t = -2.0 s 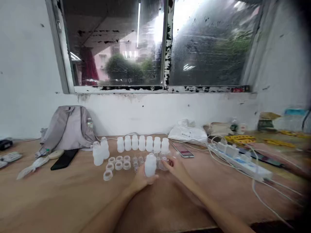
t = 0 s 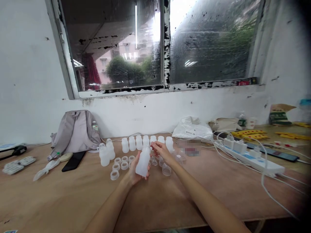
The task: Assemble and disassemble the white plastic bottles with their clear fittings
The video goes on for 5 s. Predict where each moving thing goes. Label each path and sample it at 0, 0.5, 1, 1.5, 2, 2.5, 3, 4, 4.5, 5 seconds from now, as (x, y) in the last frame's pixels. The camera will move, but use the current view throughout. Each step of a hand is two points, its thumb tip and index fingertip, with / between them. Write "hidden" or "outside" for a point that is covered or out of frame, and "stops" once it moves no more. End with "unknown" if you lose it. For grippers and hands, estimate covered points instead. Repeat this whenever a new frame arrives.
white plastic bottle: (143, 164) (146, 168) (141, 159) (119, 140) (119, 148) stops
translucent screw collar: (146, 152) (151, 154) (155, 147) (148, 158) (140, 182) (138, 182) (138, 182) (135, 176) (129, 176) (124, 174)
clear silicone nipple: (148, 148) (153, 150) (157, 142) (150, 154) (139, 177) (138, 178) (138, 178) (136, 172) (151, 165) (148, 167)
left hand: (139, 152)/(152, 155) (143, 154)/(155, 160) (141, 147)/(142, 149) (123, 138)/(122, 132) (121, 146)/(120, 142) (120, 146)/(119, 144) (121, 144)/(121, 139) (136, 180)/(135, 174) (135, 182)/(130, 178) (126, 164)/(124, 172)
right hand: (152, 143)/(153, 148) (152, 144)/(153, 148) (159, 140)/(157, 140) (147, 150)/(147, 152) (136, 174)/(135, 176) (137, 184)/(135, 177) (137, 184)/(134, 177) (141, 177)/(136, 174) (154, 167)/(149, 163) (151, 168)/(148, 163)

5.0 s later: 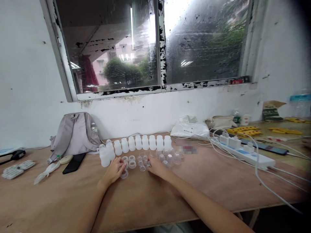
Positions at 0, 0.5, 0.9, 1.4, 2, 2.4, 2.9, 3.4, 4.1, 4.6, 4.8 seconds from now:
white plastic bottle: (111, 152) (111, 152) (112, 152) (141, 148) (144, 158) (145, 166) (145, 165) (148, 165) (143, 165) (136, 162) (138, 164)
clear dome cap: (109, 144) (109, 144) (117, 141) (130, 138) (149, 147) (152, 148) (169, 145) (172, 159) hidden hidden hidden
translucent screw collar: (109, 146) (117, 145) (124, 144) (134, 142) (147, 151) (150, 154) (146, 154) (149, 155) (145, 155) (142, 150) (144, 152)
left hand: (126, 164)/(125, 172) (116, 149)/(115, 146) (112, 141)/(107, 142) (131, 135)/(129, 134) (148, 160)/(146, 153) (144, 157)/(153, 159) (145, 158)/(150, 159) (151, 161)/(150, 157) (149, 165)/(148, 163) (133, 151)/(145, 154) (137, 154)/(147, 158)
right hand: (150, 167)/(147, 162) (149, 161)/(147, 157) (149, 157)/(147, 156) (141, 157)/(141, 149) (148, 145)/(147, 146) (152, 144)/(148, 146) (168, 145)/(168, 142) (169, 159)/(170, 154) (142, 149)/(146, 154) (147, 142)/(146, 147) (147, 144)/(148, 148)

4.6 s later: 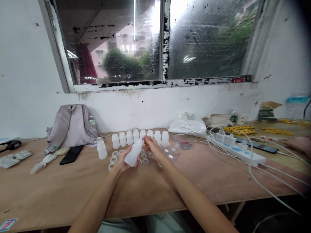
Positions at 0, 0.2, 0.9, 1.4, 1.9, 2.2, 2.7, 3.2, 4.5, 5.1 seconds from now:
white plastic bottle: (133, 155) (135, 157) (132, 145) (113, 140) (111, 146) stops
translucent screw collar: (139, 144) (141, 146) (150, 140) (141, 145) (140, 149) (140, 149) (140, 150) (138, 150) (134, 163) (131, 165)
clear silicone nipple: (143, 140) (144, 142) (152, 137) (144, 143) (143, 145) (143, 146) (142, 146) (141, 147) (144, 152) (148, 153)
left hand: (131, 145)/(142, 148) (135, 148)/(144, 152) (129, 141)/(128, 136) (115, 136)/(112, 132) (113, 141)/(111, 137) (113, 142)/(111, 137) (112, 146)/(112, 139) (120, 144)/(117, 131) (137, 168)/(136, 162) (134, 169)/(133, 161)
right hand: (145, 137)/(144, 141) (145, 139)/(146, 142) (151, 136)/(150, 136) (144, 140)/(143, 141) (143, 143)/(141, 144) (142, 144)/(140, 145) (141, 145)/(140, 146) (140, 146)/(139, 146) (146, 152)/(143, 148) (154, 159)/(150, 156)

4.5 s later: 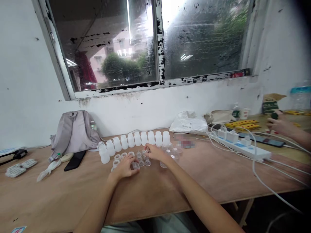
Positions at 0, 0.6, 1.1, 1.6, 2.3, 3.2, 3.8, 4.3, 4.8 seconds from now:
white plastic bottle: (104, 155) (104, 155) (104, 154) (107, 149) (133, 156) (139, 173) (141, 172) (138, 163) (131, 162)
clear dome cap: (102, 146) (102, 146) (102, 146) (107, 140) (143, 151) (167, 136) (177, 154) (179, 160) (179, 160)
translucent screw collar: (103, 149) (103, 149) (105, 146) (107, 143) hidden (146, 162) (147, 161) (139, 154) (135, 150)
clear silicone nipple: hidden hidden hidden hidden hidden (149, 158) (151, 157) (144, 150) (137, 144)
left hand: (139, 170)/(138, 164) (137, 171)/(135, 164) (115, 148)/(109, 145) (119, 150)/(116, 145) (135, 161)/(135, 152) (141, 169)/(147, 174) (145, 169)/(149, 173) (145, 163)/(143, 159) (132, 156)/(138, 159)
right hand: (147, 153)/(144, 150) (155, 161)/(152, 158) (153, 163)/(151, 160) (144, 152)/(143, 147) (139, 148)/(139, 150) (170, 126)/(169, 135) (173, 149)/(178, 152) (136, 147)/(141, 151) (142, 142)/(143, 143)

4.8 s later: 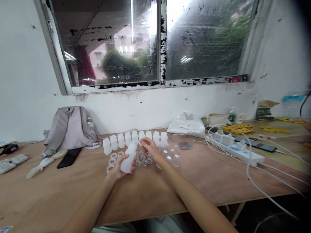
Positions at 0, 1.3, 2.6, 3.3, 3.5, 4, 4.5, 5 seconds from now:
white plastic bottle: (128, 161) (99, 152) stops
translucent screw collar: (132, 149) (138, 153) (105, 162) stops
clear silicone nipple: (135, 143) (141, 149) (139, 164) (140, 167) (139, 167) (138, 167) (136, 167) (136, 170)
left hand: (129, 154)/(135, 158) (103, 147)/(101, 144) (107, 164)/(107, 164) (125, 161)/(126, 157) (132, 162)/(132, 160) (131, 169)/(130, 161) (132, 169)/(130, 161) (136, 170)/(135, 163)
right hand: (140, 141)/(140, 142) (139, 146)/(139, 149) (141, 167)/(138, 166) (142, 168)/(143, 167) (144, 166)/(143, 166) (143, 169)/(143, 170) (140, 169)/(139, 165) (141, 169)/(139, 168)

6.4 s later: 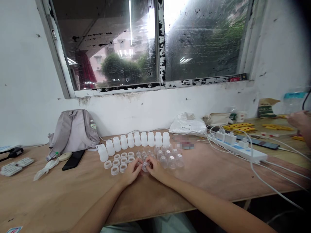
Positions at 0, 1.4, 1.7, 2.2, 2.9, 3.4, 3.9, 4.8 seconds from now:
white plastic bottle: (103, 153) hidden (101, 152) (131, 155) (132, 156) (132, 156) (133, 156) (137, 159)
translucent screw collar: (145, 166) (142, 158) (144, 156) (142, 156) (140, 157) (141, 159) (141, 159) (144, 162)
clear silicone nipple: (145, 165) (145, 161) (147, 158) (147, 157) (145, 159) (145, 160) (145, 160) (148, 163)
right hand: (148, 166)/(145, 164) (145, 165)/(143, 153) (149, 159)/(145, 151) (146, 160)/(145, 156) (147, 160)/(146, 160) (148, 158)/(147, 165) (146, 161)/(146, 164) (144, 167)/(144, 157)

